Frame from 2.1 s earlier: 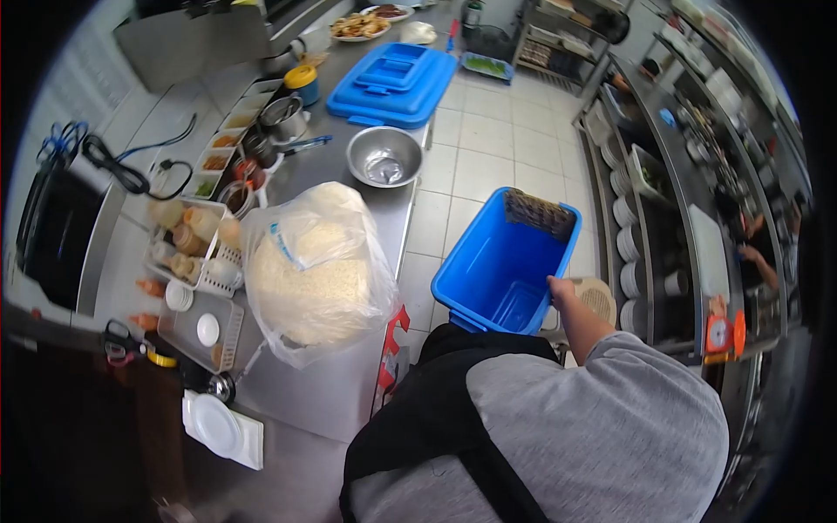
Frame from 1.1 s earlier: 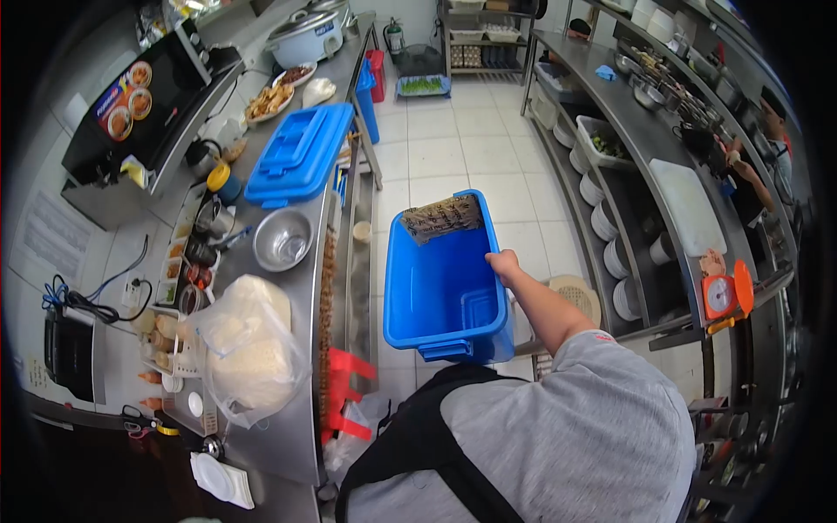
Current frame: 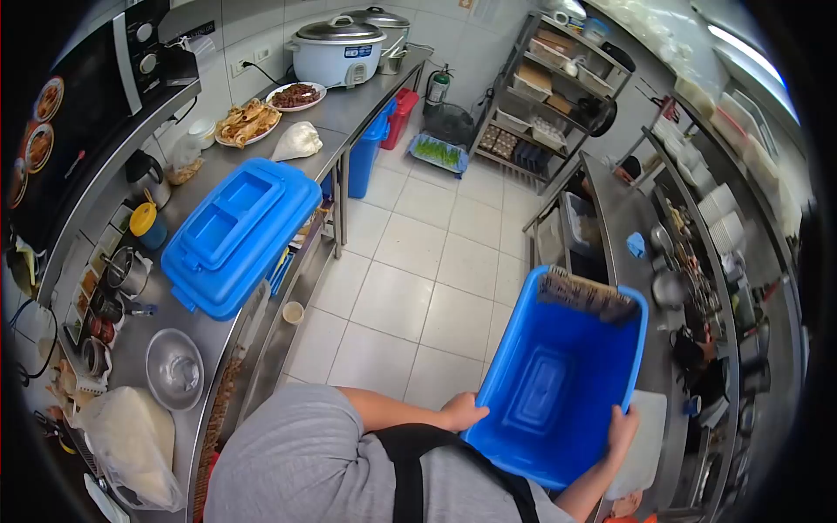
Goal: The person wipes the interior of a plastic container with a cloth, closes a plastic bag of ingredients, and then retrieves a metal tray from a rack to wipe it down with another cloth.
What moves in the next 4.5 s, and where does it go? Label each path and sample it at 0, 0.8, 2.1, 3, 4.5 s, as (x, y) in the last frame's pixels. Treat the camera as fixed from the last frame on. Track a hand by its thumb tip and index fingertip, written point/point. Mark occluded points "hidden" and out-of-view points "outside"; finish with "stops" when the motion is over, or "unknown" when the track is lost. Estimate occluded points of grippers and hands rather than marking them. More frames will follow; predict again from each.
large blue plastic bin: (560, 375) (522, 197) (418, 81) (416, 77) (417, 50)
left hand: (487, 409)/(486, 406) (459, 271)/(454, 270) (403, 150)/(400, 156) (414, 130)/(407, 133) (420, 134)/(402, 124)
right hand: (617, 408)/(618, 407) (583, 223)/(582, 223) (479, 91)/(476, 90) (421, 198)/(403, 210) (316, 40)/(310, 37)

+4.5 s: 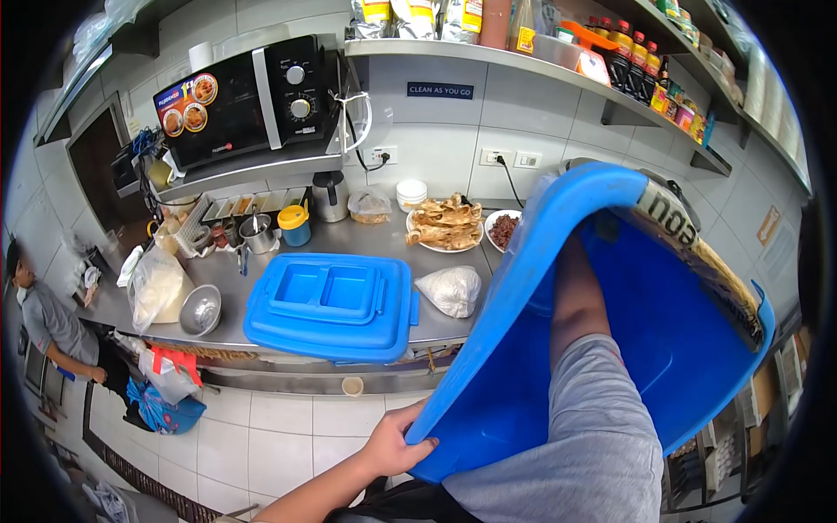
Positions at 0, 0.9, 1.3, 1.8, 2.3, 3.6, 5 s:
large blue plastic bin: (602, 314) (587, 305) (581, 307) (572, 317) (555, 326) (522, 336) (485, 351)
green cloth: hidden (558, 211) (523, 267) (546, 290) hidden hidden (410, 375)
left hand: (433, 442)/(442, 408) (429, 442)/(433, 408) (428, 443)/(432, 404) (421, 450)/(423, 408) (414, 453)/(418, 423) (399, 446)/(409, 400) (344, 392)/(350, 371)
right hand: (545, 188)/(543, 178) (538, 217)/(544, 199) (524, 263)/(519, 254) (546, 260)/(547, 261) (494, 272)/(495, 263) (480, 285)/(481, 282) (414, 362)/(417, 356)

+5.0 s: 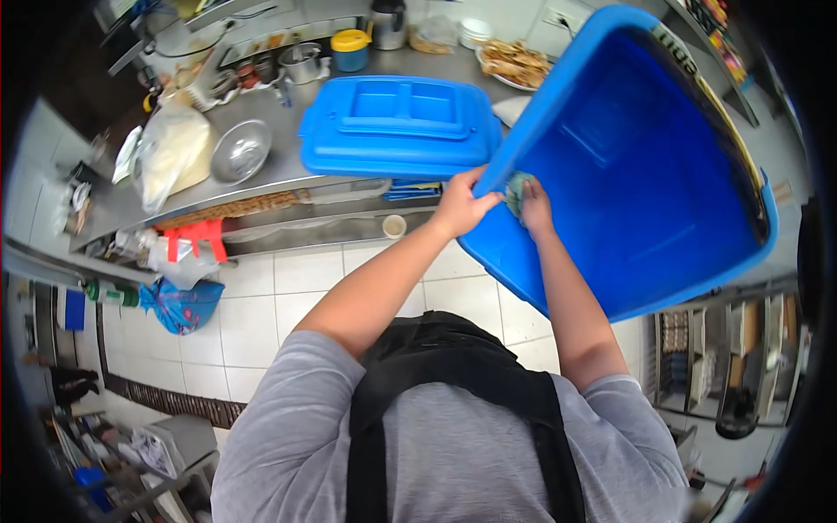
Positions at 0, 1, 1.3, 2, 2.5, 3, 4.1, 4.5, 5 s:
large blue plastic bin: (621, 170) (583, 159) (559, 143) (537, 151) (531, 183) (539, 187) (542, 197) (540, 181) (541, 185)
steel mixing bowl: (241, 150) (241, 150) (241, 150) (241, 150) (241, 150) (240, 157) (252, 197) (356, 205) (379, 208)
green cloth: (517, 195) (484, 156) (465, 143) (455, 141) (453, 146) (458, 144) (468, 149) (459, 145) (457, 147)
left hand: (499, 197)/(499, 175) (443, 141)/(446, 136) (417, 115)/(422, 110) (406, 113)/(412, 105) (217, 138)/(206, 119) (223, 179)/(219, 168) (229, 196)/(239, 186) (344, 179)/(344, 184) (362, 188)/(376, 185)
right hand: (526, 180)/(522, 176) (493, 148)/(494, 148) (476, 134)/(479, 135) (467, 128)/(472, 131) (465, 127)/(464, 130) (468, 132)/(469, 134) (474, 136)/(475, 137) (468, 130)/(469, 136) (467, 129)/(467, 133)

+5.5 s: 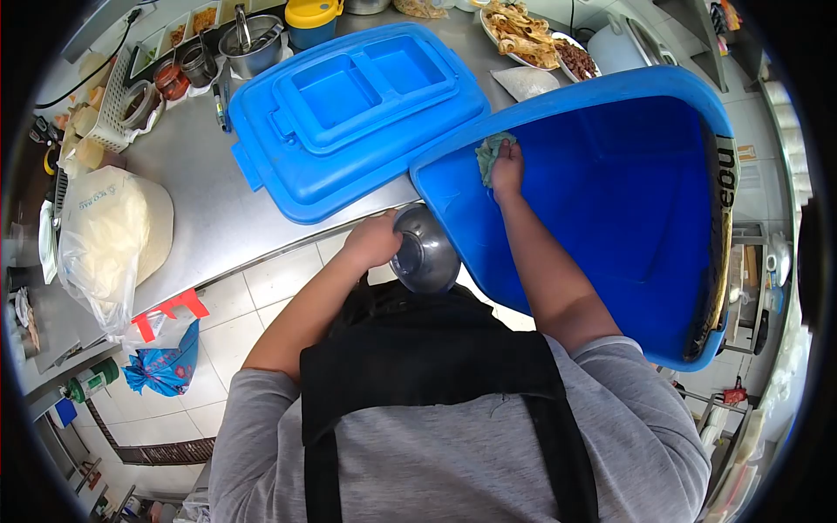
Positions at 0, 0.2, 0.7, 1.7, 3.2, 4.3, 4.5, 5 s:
steel mixing bowl: (424, 250) (414, 253) (443, 278) (490, 302) (496, 303) (497, 305) stops
green cloth: (490, 157) (490, 154) (491, 151) (493, 145) (493, 267) (517, 239) (528, 214) (488, 162)
left hand: (397, 235)/(393, 215) (388, 234)/(391, 216) (421, 262)/(443, 249) (491, 271)/(489, 261) (491, 267)/(489, 259) (495, 270)/(497, 266) stops
right hand: (505, 139)/(499, 138) (506, 140)/(499, 141) (504, 138)/(500, 139) (488, 136)/(499, 133) (502, 257)/(502, 250) (538, 210)/(545, 199) (518, 212)/(539, 204) (504, 171)/(495, 156)

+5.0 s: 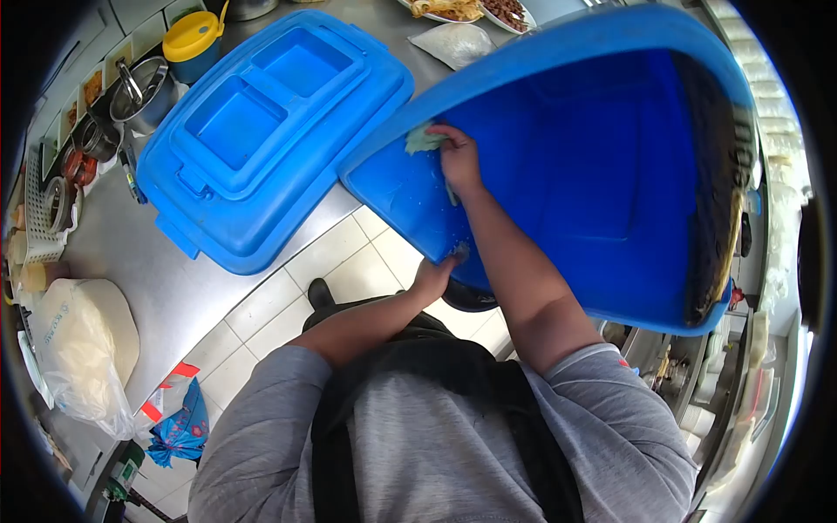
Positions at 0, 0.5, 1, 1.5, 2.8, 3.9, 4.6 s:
large blue plastic bin: (562, 170) (557, 165) (559, 163) (557, 176) (564, 172) (574, 157) (565, 170)
green cloth: (426, 141) (441, 227) (471, 158) (468, 186) (513, 148) (492, 156) (527, 332)
right hand: (447, 145)/(433, 132) (444, 216)/(436, 218) (471, 173)/(474, 165) (477, 174)/(475, 162) (516, 147)/(519, 144) (508, 170)/(513, 161) (560, 347)/(572, 329)

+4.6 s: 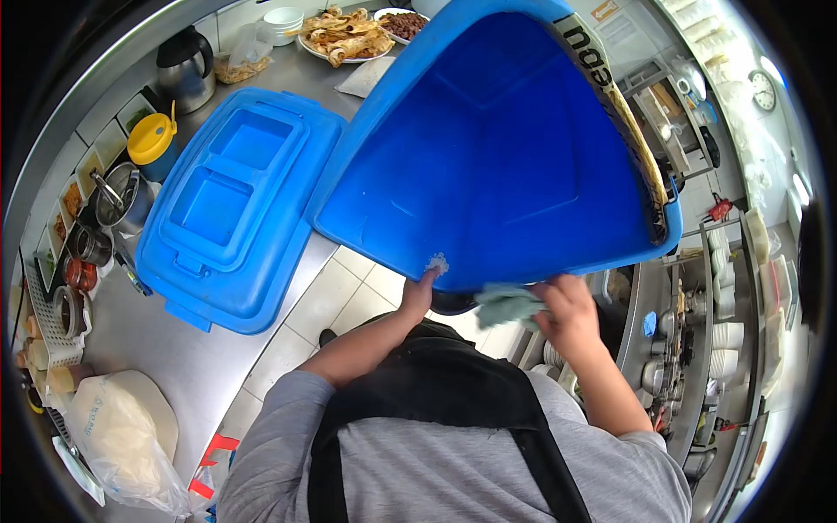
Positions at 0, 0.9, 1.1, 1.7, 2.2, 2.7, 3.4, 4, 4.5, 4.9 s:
large blue plastic bin: (504, 157) (493, 176) (499, 184) (499, 165) (480, 186) (533, 171) (573, 179) (668, 224) (600, 264) (469, 290)
steel mixing bowl: (452, 299) (448, 295) (433, 292) (411, 280) hidden hidden hidden (521, 323) (505, 356) (405, 387)
green cloth: (507, 306) (635, 273) (615, 293) (593, 295) (596, 318) (626, 335) (643, 371) (669, 325) (684, 293) (555, 278)
left hand: (436, 268)/(436, 260) (435, 280)/(430, 279) (425, 277)/(420, 280) (412, 264)/(405, 261) (408, 266)/(396, 261) (388, 278)/(373, 270) (427, 294)/(404, 277) (527, 315)/(508, 292) (494, 366)/(489, 347) (402, 400)/(389, 389)
right hand: (543, 310)/(546, 289) (603, 251)/(608, 241) (584, 275)/(589, 265) (572, 287)/(585, 277) (578, 306)/(582, 279) (623, 321)/(613, 292) (644, 359)/(639, 339) (683, 370)/(688, 354) (666, 277)/(664, 274) (534, 273)/(529, 267)

